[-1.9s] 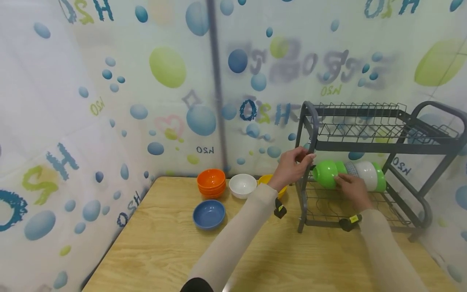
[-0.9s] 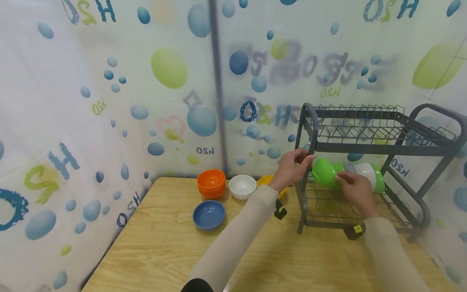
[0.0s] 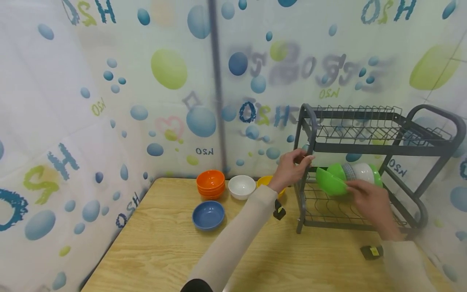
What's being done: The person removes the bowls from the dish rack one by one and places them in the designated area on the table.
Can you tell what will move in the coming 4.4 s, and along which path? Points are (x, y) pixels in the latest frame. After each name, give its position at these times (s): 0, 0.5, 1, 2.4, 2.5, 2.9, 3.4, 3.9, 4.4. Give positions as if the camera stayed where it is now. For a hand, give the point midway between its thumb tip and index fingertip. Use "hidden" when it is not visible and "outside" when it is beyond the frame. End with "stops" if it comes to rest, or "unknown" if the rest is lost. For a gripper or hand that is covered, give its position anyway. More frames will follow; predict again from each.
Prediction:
green bowl: (331, 182) (334, 190) (328, 194) (284, 206) (283, 205) (271, 198) (259, 198) (249, 207) (245, 211)
left hand: (309, 158) (309, 159) (300, 163) (276, 217) (275, 216) (266, 211) (253, 213) (243, 222) (239, 227)
right hand: (344, 186) (348, 194) (342, 200) (296, 212) (293, 211) (299, 193) (312, 166) (308, 157) (305, 159)

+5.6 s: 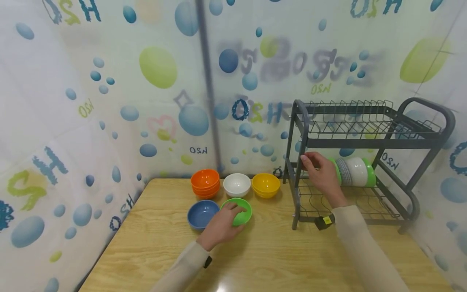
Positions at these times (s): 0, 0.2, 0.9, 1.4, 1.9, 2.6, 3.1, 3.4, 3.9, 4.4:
green bowl: (335, 170) (335, 170) (335, 170) (335, 170) (335, 170) (329, 171) (329, 171) (329, 171) (327, 171) (324, 171)
left hand: (242, 218) (247, 211) (273, 181) (289, 160) (300, 149) stops
right hand: (298, 156) (298, 156) (299, 156) (310, 158) (326, 164) (334, 169) stops

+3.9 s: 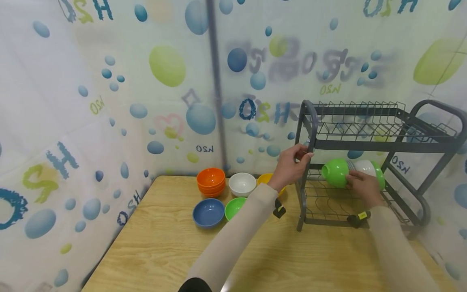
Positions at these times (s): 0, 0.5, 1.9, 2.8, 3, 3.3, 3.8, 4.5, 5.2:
green bowl: (335, 173) (332, 173) (332, 184) (320, 192) (313, 193) (306, 196) (297, 197) (277, 189) (251, 188)
left hand: (309, 154) (308, 153) (307, 154) (306, 186) (302, 199) (294, 207) (285, 211) (269, 205) (248, 203)
right hand: (345, 173) (342, 175) (348, 189) (335, 200) (328, 202) (317, 203) (307, 205) (309, 181) (306, 159)

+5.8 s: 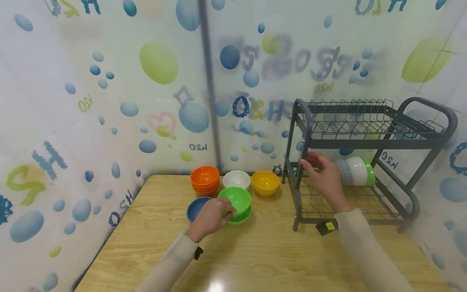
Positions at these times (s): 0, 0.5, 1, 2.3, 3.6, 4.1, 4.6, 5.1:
left hand: (232, 216) (232, 221) (233, 222) (248, 203) (298, 154) (304, 154) stops
right hand: (299, 158) (299, 158) (300, 158) (298, 157) (326, 165) (342, 166) (344, 171) (345, 172)

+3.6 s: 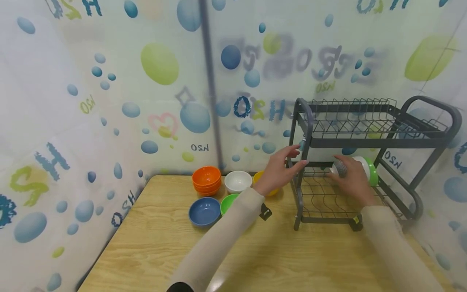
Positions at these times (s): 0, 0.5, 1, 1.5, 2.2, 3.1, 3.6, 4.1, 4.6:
blue-gray patterned bowl: (340, 169) (340, 169) (341, 169) (341, 169) (341, 170) (339, 170) (333, 172) (330, 171) (330, 174)
right hand: (328, 165) (344, 166) (346, 170) (348, 172) (351, 173) (351, 171) (344, 172) (341, 172) (342, 178)

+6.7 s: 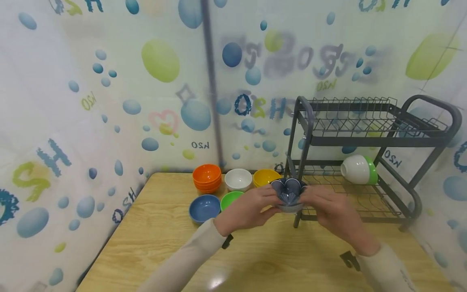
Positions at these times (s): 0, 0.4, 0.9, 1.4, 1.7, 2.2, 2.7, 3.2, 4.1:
blue-gray patterned bowl: (288, 194) (282, 192) (275, 188) (273, 194) (271, 200) (272, 207) stops
left hand: (278, 211) (274, 209) (271, 203) (269, 208) (268, 215) (267, 223) (269, 223) (272, 218) (291, 176)
right hand: (305, 203) (293, 198) (306, 165) (304, 153) stops

